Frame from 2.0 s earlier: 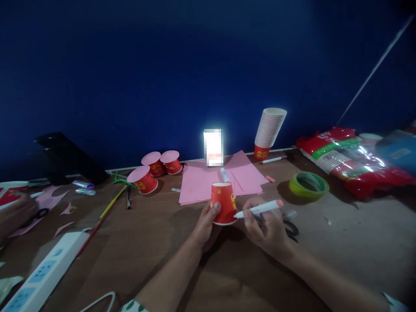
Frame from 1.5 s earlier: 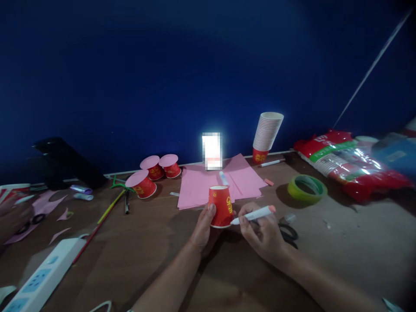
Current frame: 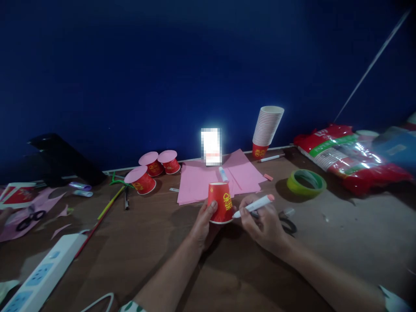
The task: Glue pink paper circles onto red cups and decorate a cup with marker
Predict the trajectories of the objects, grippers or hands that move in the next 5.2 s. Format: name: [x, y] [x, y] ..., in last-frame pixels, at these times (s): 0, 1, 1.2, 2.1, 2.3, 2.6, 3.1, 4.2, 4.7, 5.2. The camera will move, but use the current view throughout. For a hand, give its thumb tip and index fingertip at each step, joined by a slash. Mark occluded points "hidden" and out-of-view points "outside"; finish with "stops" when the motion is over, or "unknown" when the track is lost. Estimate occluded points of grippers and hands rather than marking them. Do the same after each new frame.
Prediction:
white marker with pink end: [254, 206] [257, 208] [259, 208] [256, 208] [257, 207] [254, 206] [256, 210] [255, 208] [258, 207] [272, 199]
left hand: [216, 201]/[225, 198] [218, 202]/[227, 198] [218, 202]/[227, 197] [218, 202]/[224, 199] [219, 202]/[225, 198] [217, 201]/[224, 198] [216, 199]/[225, 197] [213, 197]/[224, 197] [218, 200]/[226, 198] [201, 193]/[222, 196]
right hand: [244, 208]/[242, 214] [244, 210]/[244, 215] [245, 209]/[244, 215] [244, 209]/[243, 215] [245, 209]/[244, 214] [244, 208]/[242, 214] [243, 211]/[243, 217] [243, 210]/[242, 216] [246, 209]/[245, 215] [255, 191]/[250, 192]

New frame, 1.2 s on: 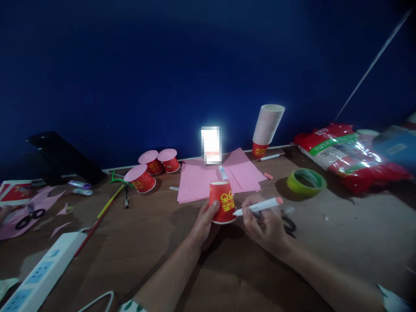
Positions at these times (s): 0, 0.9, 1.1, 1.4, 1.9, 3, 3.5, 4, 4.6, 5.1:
white marker with pink end: [259, 206] [256, 206] [257, 205] [254, 205] [256, 209] [255, 207] [258, 205] [272, 198] [247, 205] [250, 208]
left hand: [218, 201]/[227, 196] [218, 201]/[224, 197] [219, 201]/[225, 197] [217, 200]/[224, 197] [216, 197]/[224, 196] [213, 196]/[224, 196] [218, 198]/[226, 196] [201, 192]/[222, 194] [212, 197]/[224, 189] [217, 206]/[222, 192]
right hand: [245, 208]/[244, 214] [244, 208]/[243, 213] [245, 207]/[244, 213] [244, 207]/[242, 213] [243, 210]/[243, 215] [243, 209]/[242, 215] [246, 208]/[245, 213] [255, 190]/[250, 190] [236, 205]/[234, 190] [238, 208]/[236, 194]

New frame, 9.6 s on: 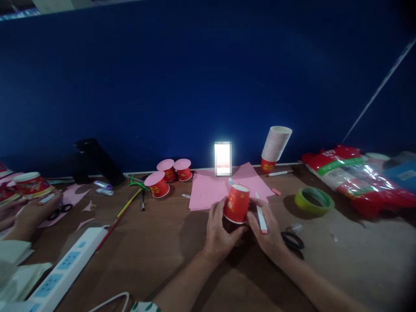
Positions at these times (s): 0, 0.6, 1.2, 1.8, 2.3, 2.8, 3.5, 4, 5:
red paper cup with gold print: [237, 204] [242, 203] [236, 205] [228, 206] [228, 208] [226, 210] [223, 214] [221, 214] [232, 203]
white marker with pink end: [261, 213] [264, 213] [264, 214] [251, 235] [248, 243] [253, 246] [254, 234] [253, 237] [259, 216]
left hand: [243, 226]/[226, 197] [246, 231]/[227, 203] [240, 220]/[227, 199] [225, 214]/[229, 205] unknown
right hand: [250, 211]/[249, 200] [254, 207]/[251, 201] [254, 211]/[251, 202] [243, 232]/[235, 224] [242, 239]/[232, 233] [244, 242]/[236, 237] [243, 230]/[239, 220] [241, 233]/[236, 224] [248, 215]/[246, 203]

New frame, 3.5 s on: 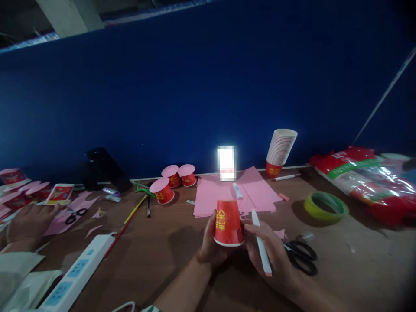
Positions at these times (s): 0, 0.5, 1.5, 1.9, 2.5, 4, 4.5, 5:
red paper cup with gold print: [228, 222] [226, 222] [238, 210] [237, 208] [250, 212] [239, 209] [237, 211] [235, 215]
white marker with pink end: [261, 244] [260, 247] [266, 224] [268, 223] [274, 227] [266, 221] [266, 222] [262, 226]
left hand: [217, 210]/[238, 214] [220, 213]/[237, 214] [235, 218]/[233, 201] [242, 225]/[222, 200] [239, 233]/[249, 223] [241, 224]/[233, 207] [244, 226]/[232, 207] [224, 212]/[233, 210]
right hand: [249, 239]/[245, 229] [247, 242]/[242, 234] [255, 223]/[252, 210] [256, 221]/[255, 208] [259, 223]/[260, 207] [250, 224]/[255, 205] [251, 224]/[254, 207] [247, 229]/[248, 211]

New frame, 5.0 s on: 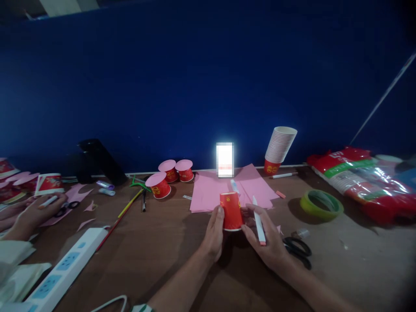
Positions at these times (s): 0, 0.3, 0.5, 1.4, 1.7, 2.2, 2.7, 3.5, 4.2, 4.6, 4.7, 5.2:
red paper cup with gold print: [231, 211] [231, 212] [233, 214] [234, 214] [234, 215] [234, 215] [234, 216] [237, 217] stops
white marker with pink end: [259, 222] [273, 229] [271, 238] [264, 239] [264, 239] [263, 238] [263, 238] [268, 231] [274, 225] stops
left hand: [221, 208]/[230, 205] [221, 206]/[234, 208] [225, 208]/[234, 210] [226, 206]/[235, 213] [227, 206]/[235, 214] [225, 207]/[236, 214] [228, 209]/[235, 211] [230, 211]/[238, 212] [232, 211]/[239, 210] [231, 212]/[239, 210] stops
right hand: [243, 225]/[245, 207] [261, 225]/[252, 219] [254, 233]/[249, 229] [251, 233]/[247, 236] [250, 234]/[247, 237] [250, 233]/[247, 236] [249, 233]/[247, 235] [254, 227]/[252, 229] [261, 221]/[257, 223] stops

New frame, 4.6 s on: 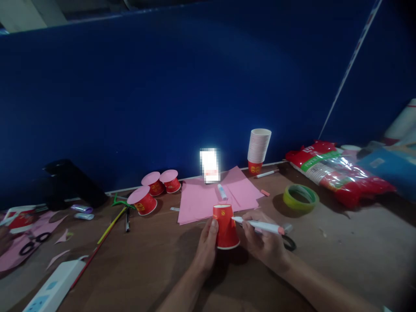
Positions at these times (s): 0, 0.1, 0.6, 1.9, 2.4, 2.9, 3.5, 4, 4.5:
white marker with pink end: [258, 224] [258, 224] [258, 225] [257, 231] [251, 243] stops
left hand: [216, 219]/[226, 216] [216, 219]/[226, 215] [215, 220]/[225, 217] [210, 217]/[224, 217] stops
right hand: [245, 223]/[243, 226] [245, 222]/[243, 226] [246, 222]/[243, 226] [243, 229]/[239, 228] [238, 238]/[233, 238] stops

